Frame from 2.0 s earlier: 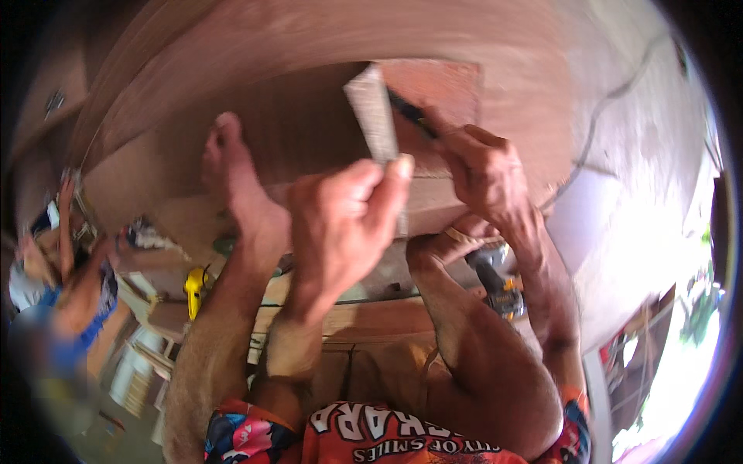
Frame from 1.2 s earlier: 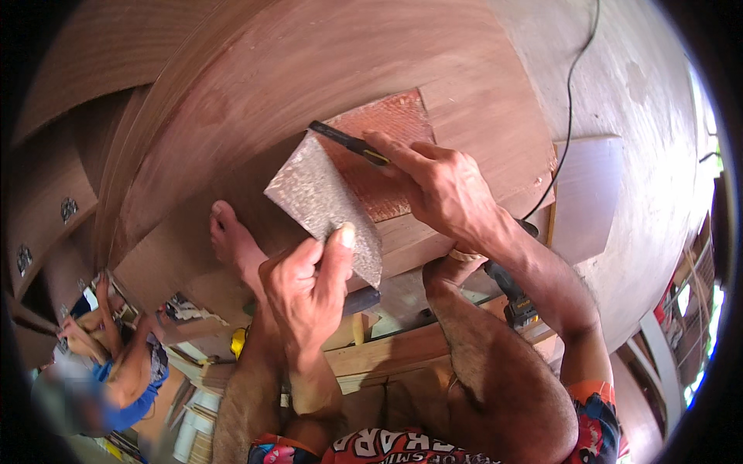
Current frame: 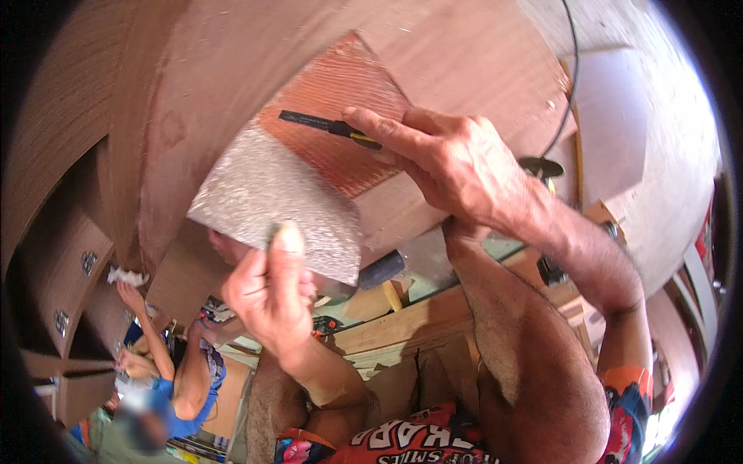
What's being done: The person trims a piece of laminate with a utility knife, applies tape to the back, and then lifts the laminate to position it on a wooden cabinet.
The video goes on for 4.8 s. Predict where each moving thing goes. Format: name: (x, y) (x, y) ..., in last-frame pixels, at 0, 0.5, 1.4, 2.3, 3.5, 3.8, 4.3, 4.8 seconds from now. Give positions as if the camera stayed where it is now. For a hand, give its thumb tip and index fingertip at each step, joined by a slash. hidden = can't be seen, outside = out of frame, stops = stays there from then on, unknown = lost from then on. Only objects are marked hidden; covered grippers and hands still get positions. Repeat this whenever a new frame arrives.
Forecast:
wood-grain laminate sheet with gray backing: (279, 203) (262, 183) (270, 206) (265, 216) (264, 224) stops
black and yellow utility knife: (342, 129) (313, 128) (304, 124) (407, 183) (392, 225) (314, 154) (284, 149) (335, 183)
left hand: (281, 232)/(300, 260) (310, 218)/(329, 260) (298, 236)/(314, 265) (274, 251)/(293, 273) (245, 262)/(264, 293) (243, 265)/(261, 298) (240, 270)/(262, 298) (234, 264)/(253, 299)
right hand: (398, 158)/(353, 110) (361, 139)/(311, 111) (354, 147)/(308, 108) (447, 202)/(403, 160) (447, 234)/(404, 197) (359, 184)/(327, 138) (333, 178)/(305, 138) (399, 194)/(347, 168)

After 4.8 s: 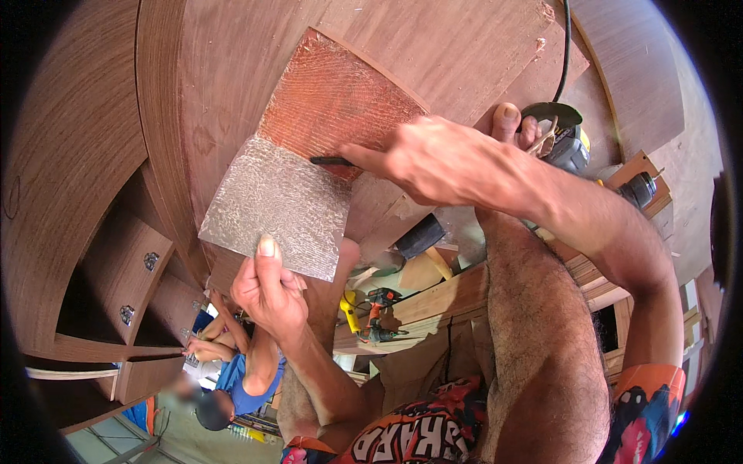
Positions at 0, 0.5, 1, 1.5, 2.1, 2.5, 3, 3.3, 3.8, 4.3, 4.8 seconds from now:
wood-grain laminate sheet with gray backing: (279, 206) (281, 208) (280, 210) (272, 219) (276, 215) (276, 213) (272, 220) (274, 219) (270, 223) stops
black and yellow utility knife: (340, 161) (298, 132) (285, 140) (404, 207) (284, 147) (322, 159) (325, 149) (287, 149) (327, 170) (312, 142) (281, 152)
left hand: (258, 242)/(278, 270) (259, 249)/(278, 280) (259, 251)/(280, 282) (257, 254)/(274, 279) (261, 257)/(278, 283) (261, 255)/(277, 277) (257, 260)/(274, 287) (257, 266)/(274, 295) (253, 265)/(270, 289) (255, 272)/(272, 297) (255, 275)/(273, 296)
right hand: (403, 163)/(351, 146) (348, 154)/(322, 123) (338, 150)/(299, 128) (459, 208)/(418, 188) (333, 163)/(296, 131) (385, 168)/(335, 141) (386, 169)/(342, 131) (333, 171)/(297, 135) (386, 175)/(338, 154) (365, 165)/(326, 129) (324, 166)/(289, 136)

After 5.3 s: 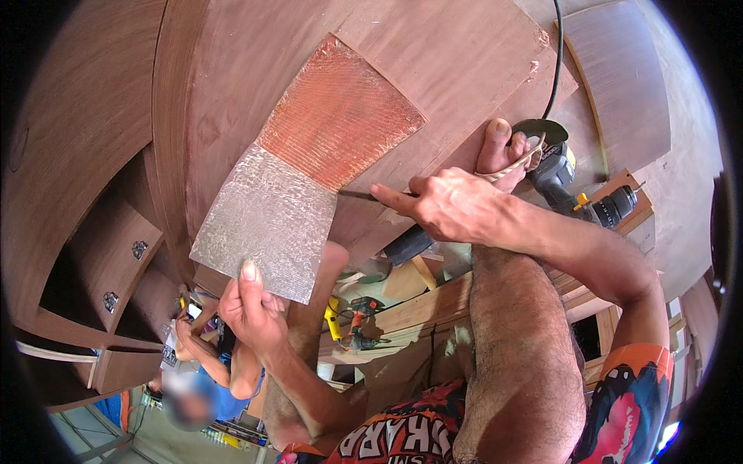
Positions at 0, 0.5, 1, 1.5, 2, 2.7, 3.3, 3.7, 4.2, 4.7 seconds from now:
wood-grain laminate sheet with gray backing: (267, 220) (264, 224) (264, 225) (259, 232) (266, 232) (253, 242) stops
black and yellow utility knife: (368, 196) (286, 150) (278, 151) (369, 219) (282, 152) (285, 154) (352, 177) (275, 155) (277, 158) (316, 178)
left hand: (242, 269)/(258, 297) (244, 272)/(258, 296) (240, 270)/(257, 296) (236, 278)/(251, 301) (253, 279)/(269, 301) (267, 263)/(291, 283) (241, 285)/(257, 310) (244, 286)/(260, 312) (245, 287)/(261, 310) (238, 289)/(251, 314)
right hand: (424, 207)/(381, 181) (329, 174)/(299, 136) (329, 167)/(291, 138) (422, 216)/(377, 191) (323, 172)/(295, 137) (327, 159)/(290, 138) (406, 195)/(355, 171) (317, 175)/(286, 143) (313, 178)/(288, 146) (368, 179)/(329, 163)

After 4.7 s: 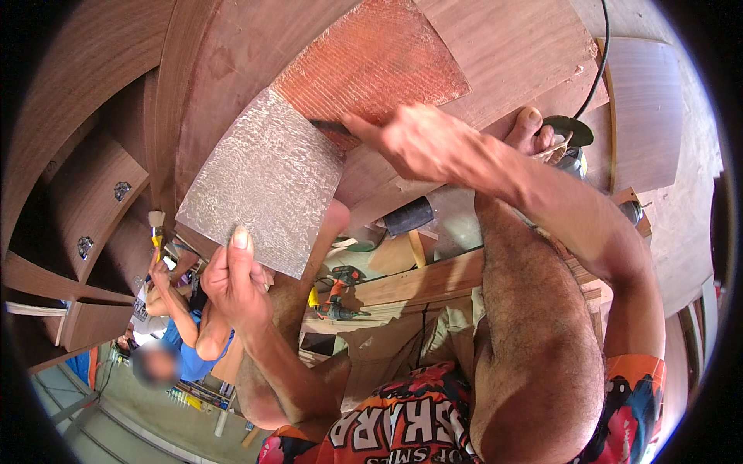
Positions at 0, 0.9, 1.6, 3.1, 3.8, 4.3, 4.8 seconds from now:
wood-grain laminate sheet with gray backing: (265, 183) (264, 186) (262, 189) (262, 194) stops
black and yellow utility knife: (338, 126) (308, 95) (382, 167) (319, 95) (322, 131) (340, 117) (292, 107)
left hand: (235, 235)/(246, 265) (233, 244)/(247, 275) (233, 248)/(246, 278) (234, 259)/(248, 276) (230, 261)/(244, 272) (227, 264)/(241, 280) (229, 265)/(246, 289)
right hand: (393, 138)/(355, 114) (337, 123)/(319, 89) (431, 176)/(389, 144) (367, 130)/(337, 90) (373, 150)/(336, 121) (382, 148)/(349, 108) (330, 129)/(302, 97)

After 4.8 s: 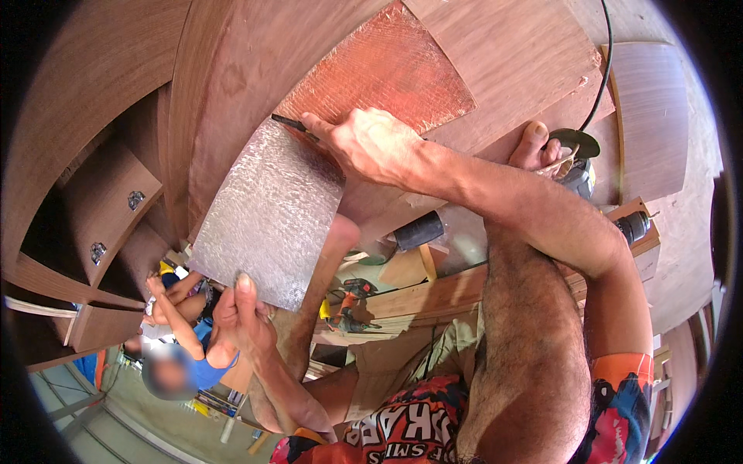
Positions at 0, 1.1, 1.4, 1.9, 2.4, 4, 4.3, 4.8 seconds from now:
wood-grain laminate sheet with gray backing: (269, 215) (266, 210) (267, 224) (242, 228) (261, 225) (275, 223) (269, 221) (267, 222)
black and yellow utility knife: (300, 126) (499, 2) (495, 21) (459, 65) stops
roll of masking tape: hidden hidden hidden (237, 301) hidden hidden (244, 265) (230, 291)
left hand: (239, 278)/(255, 302) (241, 258)/(252, 282) (252, 263)/(264, 276) (263, 219)/(273, 221) (234, 274)/(230, 276) (255, 241)/(249, 247) (253, 237)/(252, 237) (227, 281)/(231, 283)
right hand: (338, 146)/(311, 115) (511, 23)/(523, 25) (496, 21)/(516, 13) (265, 173)/(227, 150) (264, 200)/(251, 170) (258, 192)/(249, 151) (254, 192)/(246, 150) (253, 196)/(245, 157)

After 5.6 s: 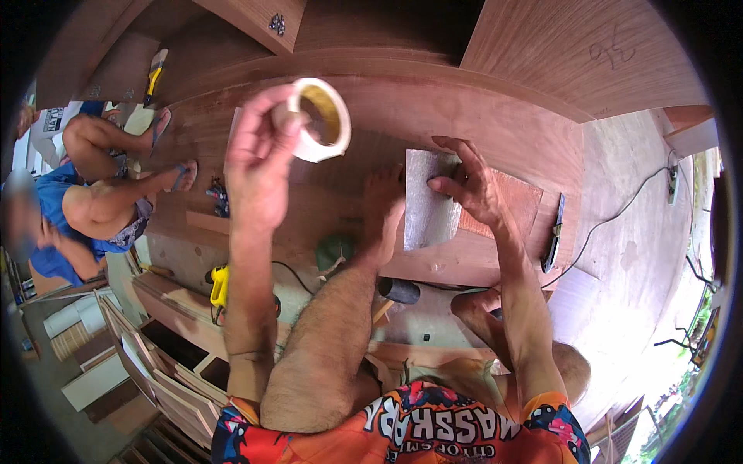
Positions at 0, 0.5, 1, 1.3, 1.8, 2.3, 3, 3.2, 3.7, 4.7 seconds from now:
wood-grain laminate sheet with gray backing: (428, 203) (420, 205) (433, 218) stops
roll of masking tape: (317, 118) (432, 114) (453, 124) (450, 129) (461, 135) (513, 138) (505, 145) (509, 144) (514, 157) (527, 151)
left hand: (288, 125)/(283, 95) (411, 117)/(402, 80) (451, 123)/(437, 95) (450, 134)/(439, 102) (450, 125)/(455, 101) (479, 146)/(477, 144) (473, 143)/(472, 142) (475, 141)/(476, 144) (475, 146)/(473, 152) (476, 145)/(466, 141)
right hand: (433, 185)/(438, 148) (443, 163)/(464, 125) (472, 144)/(468, 140) (497, 137)/(484, 145) (486, 124)/(480, 112) (516, 130)/(530, 127) (511, 144)/(527, 136) (515, 149)/(528, 140) (538, 146)/(530, 146) (529, 148)/(524, 143)

